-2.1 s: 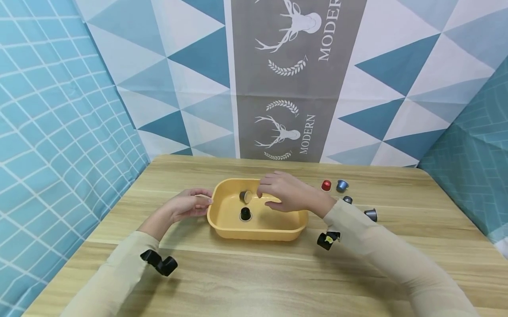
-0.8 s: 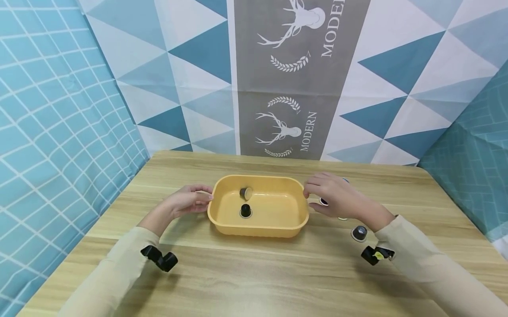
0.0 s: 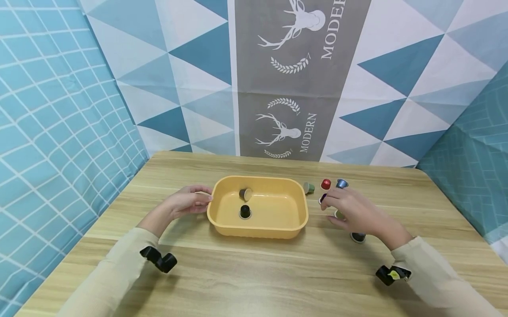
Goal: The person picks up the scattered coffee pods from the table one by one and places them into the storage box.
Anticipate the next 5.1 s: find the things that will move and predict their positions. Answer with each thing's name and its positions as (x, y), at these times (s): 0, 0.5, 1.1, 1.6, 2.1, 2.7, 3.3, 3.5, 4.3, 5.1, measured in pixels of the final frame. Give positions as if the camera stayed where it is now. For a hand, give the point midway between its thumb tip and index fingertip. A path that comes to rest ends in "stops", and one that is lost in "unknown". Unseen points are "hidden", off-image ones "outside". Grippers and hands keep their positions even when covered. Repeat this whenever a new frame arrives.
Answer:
dark gray coffee pod: (359, 236) (359, 236) (359, 236) (358, 233) (358, 233) (349, 226) (340, 221) (338, 219) (329, 212) (321, 202)
right hand: (322, 216) (334, 223) (344, 233) (350, 237) (352, 238) (344, 230) (334, 226) (332, 224) (324, 216) (316, 205)

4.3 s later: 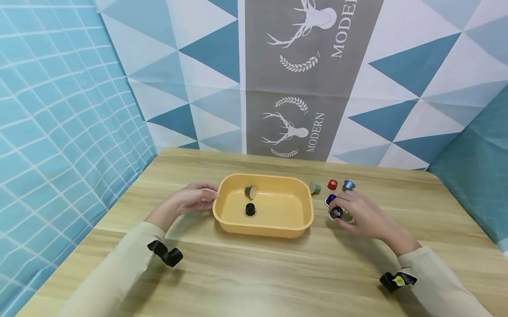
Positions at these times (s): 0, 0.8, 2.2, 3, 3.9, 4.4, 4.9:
dark gray coffee pod: (336, 212) (327, 202) (305, 190) (291, 185) (275, 182) (270, 183) (267, 192)
right hand: (330, 217) (322, 205) (298, 192) (284, 188) (268, 186) (265, 186) (262, 196)

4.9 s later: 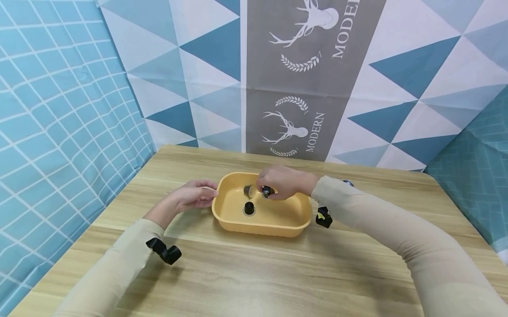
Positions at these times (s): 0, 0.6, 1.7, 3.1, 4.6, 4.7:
dark gray coffee pod: (267, 191) (265, 196) (266, 203) stops
right hand: (262, 195) (262, 200) (261, 205) (265, 194) (309, 202) (313, 203)

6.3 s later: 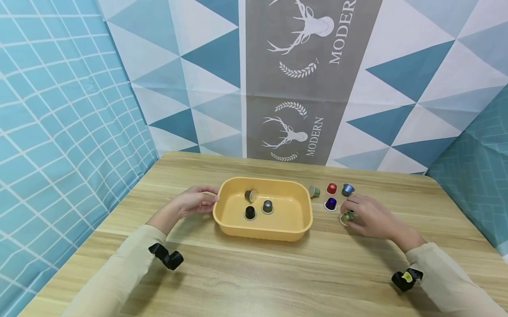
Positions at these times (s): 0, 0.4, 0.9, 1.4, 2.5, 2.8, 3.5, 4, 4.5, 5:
metallic light green coffee pod: (347, 217) (347, 218) (350, 219) (343, 218) (332, 213) (330, 211) (321, 203) (311, 199) (304, 194) (295, 190)
right hand: (342, 221) (342, 222) (344, 222) (338, 221) (326, 216) (325, 215) (316, 206) (306, 202) (298, 197) (289, 194)

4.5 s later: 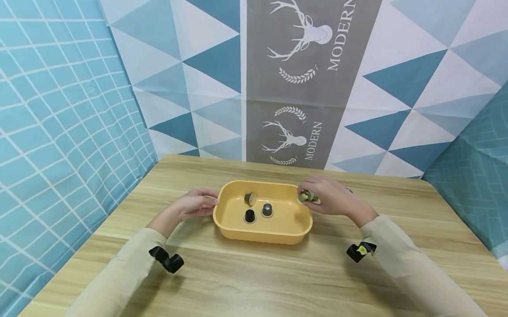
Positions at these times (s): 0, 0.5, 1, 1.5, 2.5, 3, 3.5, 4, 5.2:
metallic light green coffee pod: (305, 195) (296, 192) (287, 188) (277, 184) (265, 186) (262, 193) (257, 202) (256, 206) (257, 207)
right hand: (298, 200) (289, 197) (280, 192) (270, 188) (258, 190) (257, 196) (250, 206) (249, 210) (255, 196)

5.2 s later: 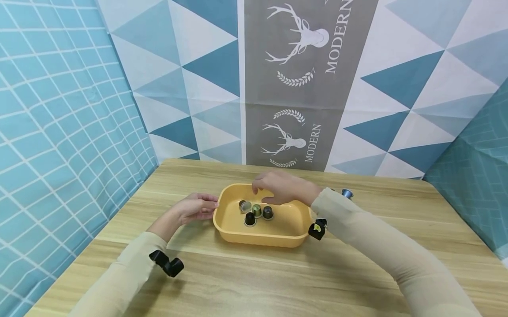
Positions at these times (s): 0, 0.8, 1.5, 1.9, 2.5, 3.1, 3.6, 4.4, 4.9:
right hand: (255, 199) (266, 200) (288, 201) (301, 199) (313, 203) (320, 207) stops

